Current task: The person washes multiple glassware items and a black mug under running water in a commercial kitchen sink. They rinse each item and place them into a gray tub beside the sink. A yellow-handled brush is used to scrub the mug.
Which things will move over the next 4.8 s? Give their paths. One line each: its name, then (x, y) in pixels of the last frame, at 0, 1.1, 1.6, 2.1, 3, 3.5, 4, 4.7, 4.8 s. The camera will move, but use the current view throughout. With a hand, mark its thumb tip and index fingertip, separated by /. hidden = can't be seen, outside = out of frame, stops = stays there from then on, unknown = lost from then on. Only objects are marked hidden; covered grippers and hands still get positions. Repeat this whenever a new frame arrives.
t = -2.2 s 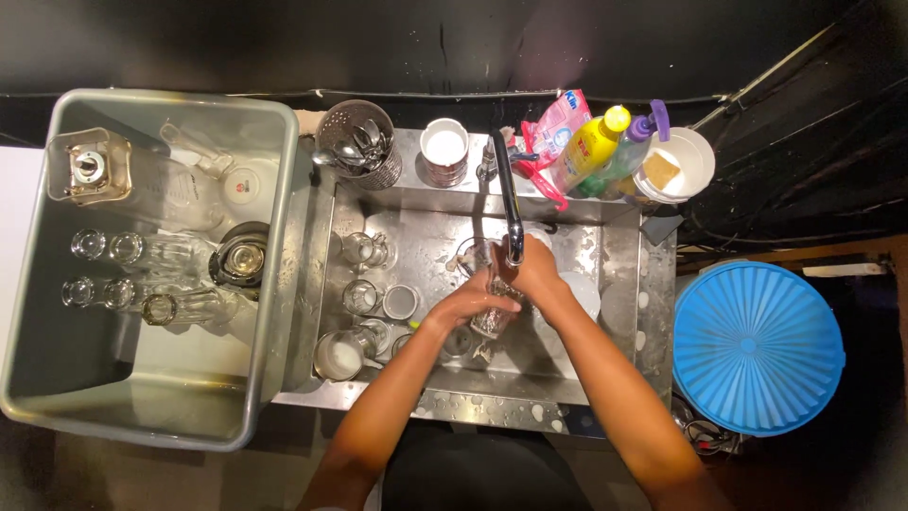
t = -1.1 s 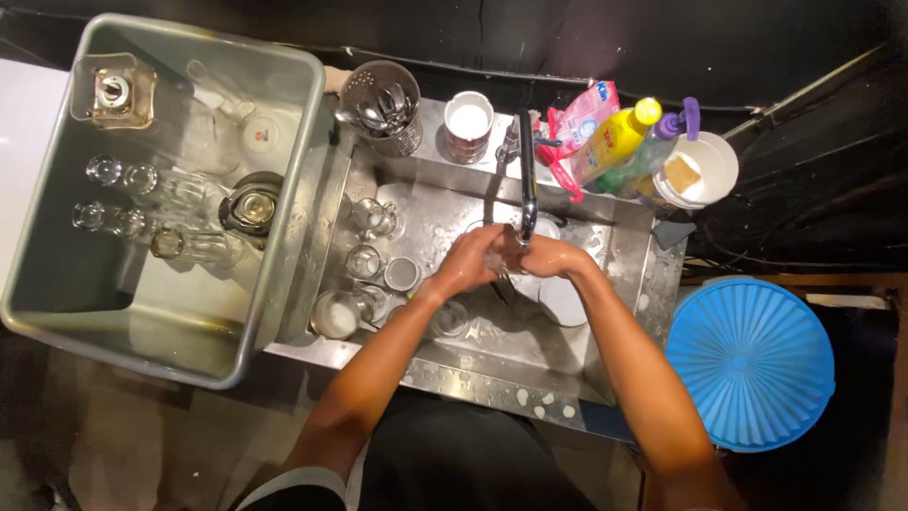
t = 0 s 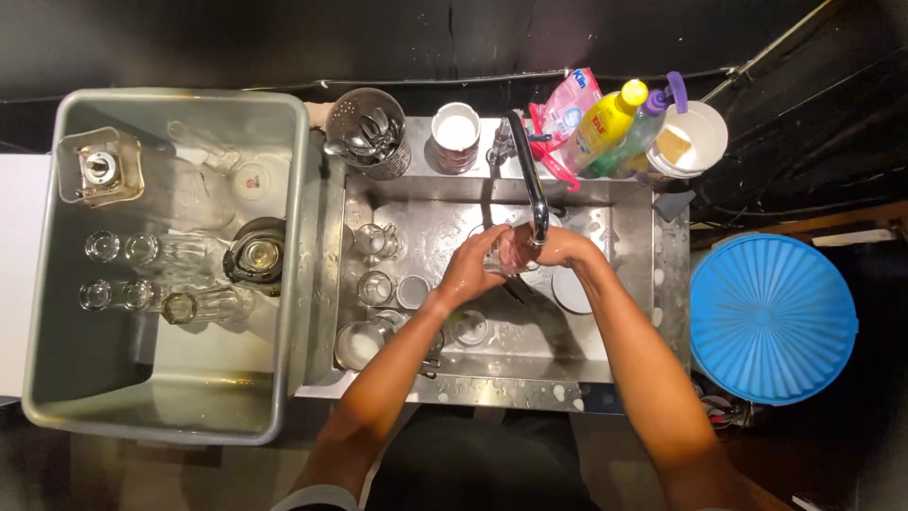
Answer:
tall clear ribbed glass: (506, 255) (510, 251) (506, 256) (512, 256) (511, 241) (500, 295) (508, 259) (518, 283) (522, 263)
left hand: (506, 275)/(505, 226) (509, 264)/(506, 225) (506, 271)/(502, 231) (514, 282)/(506, 232) (496, 216)/(519, 230) (501, 272)/(521, 272) (516, 290)/(505, 259) (513, 249)/(537, 242) (508, 230)/(526, 236)
right hand: (517, 261)/(505, 261) (499, 256)/(501, 262) (503, 260)/(502, 262) (517, 253)/(514, 258) (526, 214)/(520, 207) (501, 223)/(508, 242) (510, 249)/(514, 254) (541, 229)/(534, 227) (537, 258)/(539, 236)

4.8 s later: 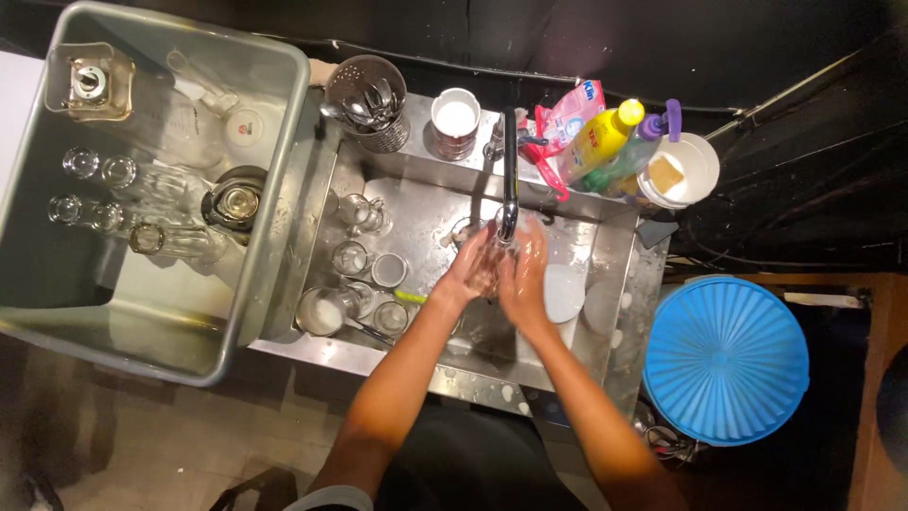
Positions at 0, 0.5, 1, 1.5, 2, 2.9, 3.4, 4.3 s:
tall clear ribbed glass: (495, 258) (496, 237) (500, 256) (513, 274) (425, 288) (189, 271) (187, 258) (216, 249)
black blender lid: (236, 203) (236, 203) (236, 203) (236, 203) (236, 203) (236, 203) (233, 200) (236, 163)
left hand: (490, 224)/(506, 233) (504, 222)/(460, 216) (496, 292)/(463, 234) (402, 288)/(397, 271) (377, 260)/(388, 254) (140, 284)/(131, 261) (151, 283)/(130, 240) (196, 265)/(186, 229)
right hand: (509, 255)/(515, 234) (544, 254)/(519, 247) (530, 265)/(511, 260) (543, 288)/(529, 279) (396, 356)/(399, 331) (172, 280)/(161, 249) (222, 189)/(236, 180) (237, 150)/(255, 141)

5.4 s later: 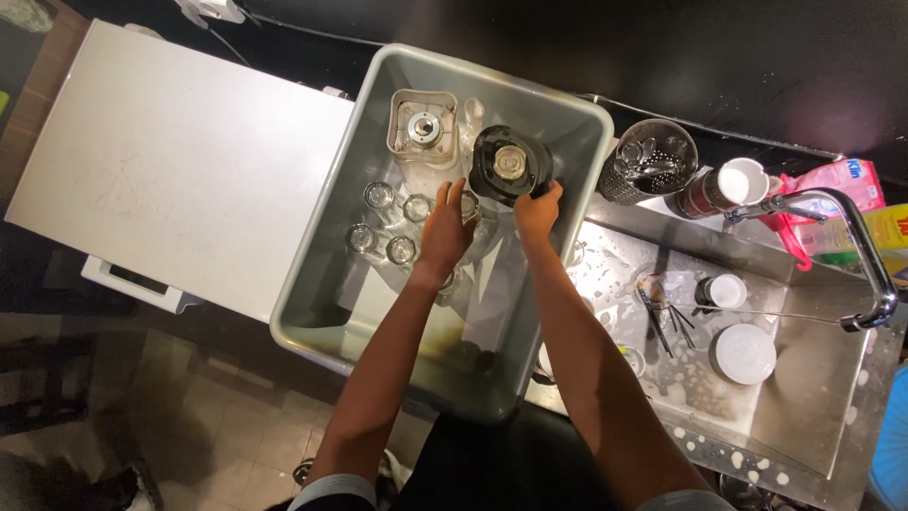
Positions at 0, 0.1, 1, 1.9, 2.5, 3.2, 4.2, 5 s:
black mug with white interior: (721, 291) (721, 291) (721, 291) (721, 291) (712, 294) (707, 298) (743, 296) (722, 291)
left hand: (475, 217)/(459, 177) (475, 222)/(459, 180) (491, 260)/(472, 222) (772, 296)/(769, 313) (678, 314)/(676, 300) (694, 276)/(705, 279) (715, 275)/(728, 279) (700, 269)/(715, 273)
right hand: (526, 190)/(550, 179) (525, 196)/(550, 178) (610, 260)/(619, 241) (737, 316)/(729, 323) (704, 297)/(704, 299) (719, 295)/(701, 303) (764, 308)/(756, 302) (731, 311)/(733, 291)

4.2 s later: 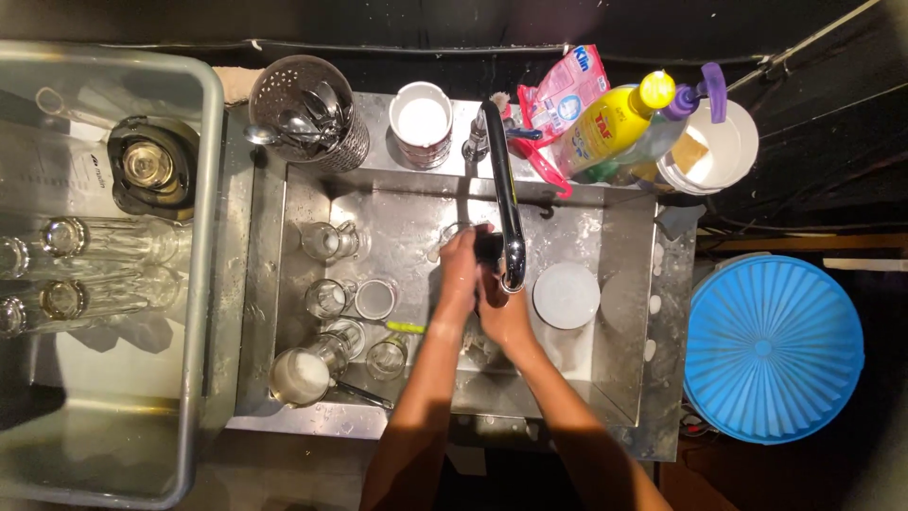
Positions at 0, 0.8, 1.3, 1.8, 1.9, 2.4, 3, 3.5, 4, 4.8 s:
black mug with white interior: (488, 250) (468, 248) (485, 259) (483, 282) (488, 276) (487, 281) (483, 299) (520, 286) (475, 288) (516, 266)
left hand: (468, 229)/(486, 229) (451, 226)/(470, 226) (462, 251)/(474, 241) (454, 255)/(468, 251) (458, 253)/(474, 248) (461, 252)/(471, 255) (477, 258)/(502, 272) (505, 266)/(512, 254) (460, 258)/(469, 247) (504, 253)/(498, 239)
right hand: (487, 265)/(489, 256) (460, 276)/(471, 248) (505, 233)/(489, 243) (485, 278)/(471, 269) (488, 264)/(475, 265) (482, 265)/(474, 266) (495, 269)/(511, 258) (537, 269)/(553, 263) (485, 281)/(492, 260) (548, 225)/(524, 229)

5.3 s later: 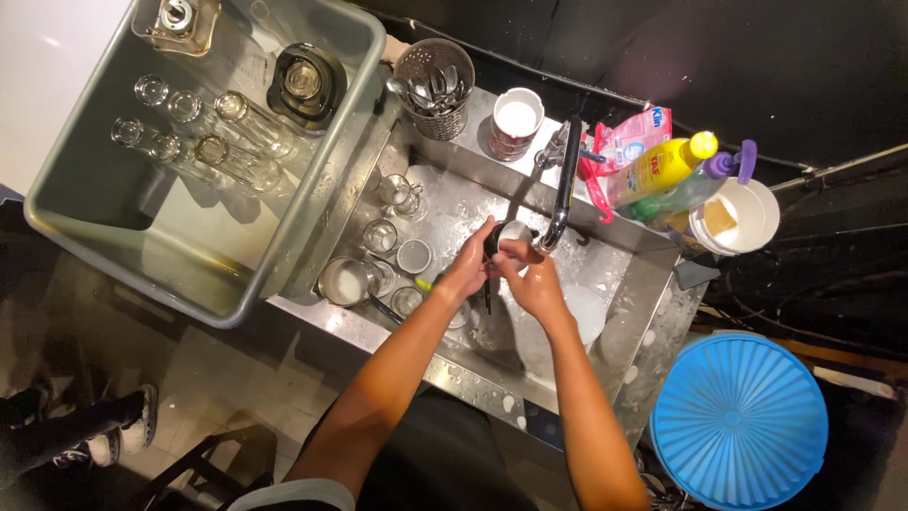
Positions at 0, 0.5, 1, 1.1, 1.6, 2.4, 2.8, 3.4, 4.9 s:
black mug with white interior: (511, 244) (525, 258) (526, 272) (524, 269) (504, 268) (286, 78) (296, 51) stops
small clear glass cup: (457, 315) (457, 315) (457, 315) (457, 315) (457, 315) (457, 315) (457, 315) (457, 315) (498, 288)
left hand: (489, 216)/(508, 235) (511, 223)/(532, 239) (524, 241)/(528, 250) (523, 240)/(526, 247) (475, 239)/(487, 246) (251, 164)/(234, 127) (218, 171)/(210, 146) (259, 186)/(252, 159) (373, 244)/(372, 223)
right hand: (503, 259)/(508, 246) (539, 260)/(541, 255) (554, 247)/(524, 260) (547, 248)/(516, 261) (530, 254)/(507, 252) (258, 81)/(297, 53) (269, 54)/(298, 25) (351, 129)/(360, 128) (465, 291)/(471, 284)

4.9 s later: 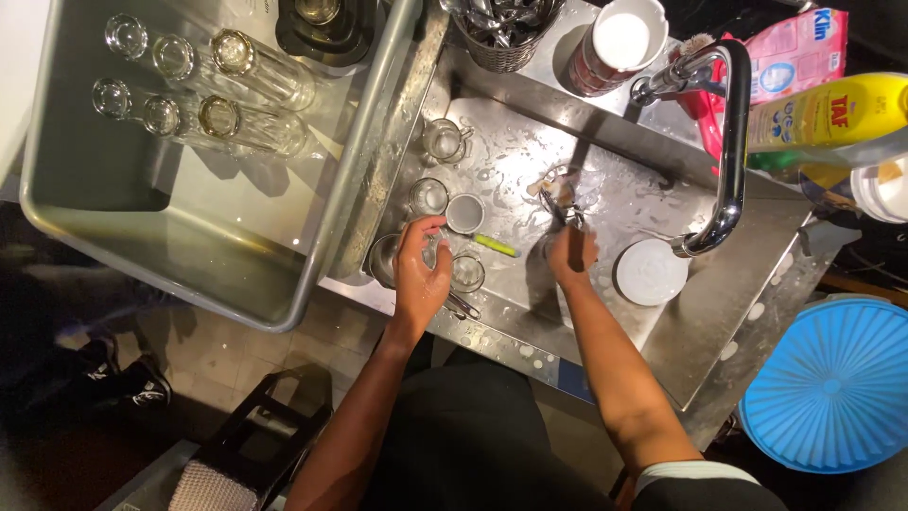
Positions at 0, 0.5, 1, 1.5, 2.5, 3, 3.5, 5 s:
knife with yellow-green and gray handle: (492, 244) (474, 246) (548, 226) (620, 235) (669, 276) (685, 271) (634, 257) (623, 170)
left hand: (443, 242)/(440, 218) (434, 245)/(431, 220) (475, 243)/(475, 223) (553, 271)/(556, 256) (617, 203)/(618, 208) (555, 195)/(561, 196) (617, 221)/(614, 235) (584, 181)/(611, 191)
right hand: (526, 256)/(531, 246) (493, 259)/(488, 245) (575, 215)/(574, 207) (650, 253)/(653, 240) (705, 317)/(703, 298) (713, 316)/(723, 295) (654, 296)/(681, 274) (662, 177)/(609, 196)

